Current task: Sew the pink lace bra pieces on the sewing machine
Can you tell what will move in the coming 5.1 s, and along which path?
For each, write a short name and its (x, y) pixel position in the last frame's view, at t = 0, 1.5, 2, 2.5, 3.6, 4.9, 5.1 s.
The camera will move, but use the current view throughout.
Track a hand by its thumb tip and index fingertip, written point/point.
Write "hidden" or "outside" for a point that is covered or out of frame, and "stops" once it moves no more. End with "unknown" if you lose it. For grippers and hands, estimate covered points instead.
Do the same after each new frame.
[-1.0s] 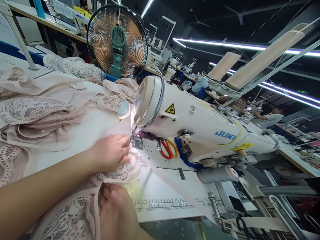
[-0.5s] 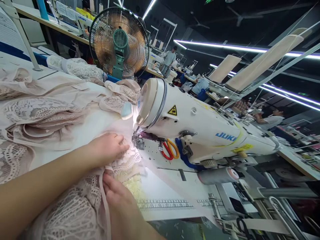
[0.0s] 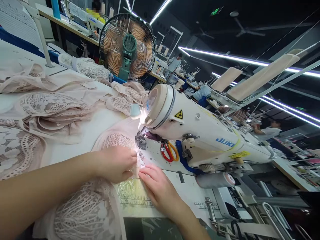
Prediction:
pink lace bra piece: (95, 192) (111, 178) (109, 172) (117, 169) (117, 169) (120, 160) (124, 157)
left hand: (131, 174)/(130, 168) (129, 150)/(134, 150) (124, 145)/(134, 144) (130, 143)/(134, 147) (123, 151)/(128, 147) (122, 137)/(125, 139) (120, 159)/(125, 143)
right hand: (147, 183)/(136, 175) (138, 169)/(131, 157) (139, 170)/(132, 157) (138, 195)/(133, 183) (136, 172)/(132, 159) (143, 170)/(135, 159) (144, 182)/(133, 167)

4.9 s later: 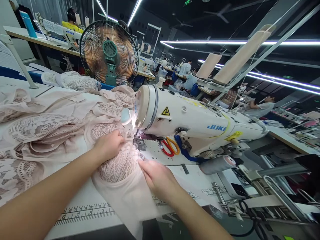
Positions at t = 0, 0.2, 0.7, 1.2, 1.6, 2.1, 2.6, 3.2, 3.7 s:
pink lace bra piece: (122, 167) (125, 163) (123, 157) (121, 149) (120, 143) (121, 142) (123, 139) (120, 136) (119, 133)
left hand: (120, 143)/(123, 145) (121, 166)/(123, 149) (115, 159)/(115, 137) (118, 137)/(115, 125) (120, 168)/(120, 159) (125, 172)/(124, 153) (126, 165)/(126, 148) (137, 193)/(134, 186) (127, 177)/(134, 172)
right hand: (146, 172)/(137, 163) (149, 183)/(136, 171) (145, 172)/(135, 158) (146, 172)/(136, 149) (146, 171)/(134, 152) (145, 171)/(134, 154) (146, 170)/(135, 153) (159, 191)/(149, 192) (151, 182)/(138, 173)

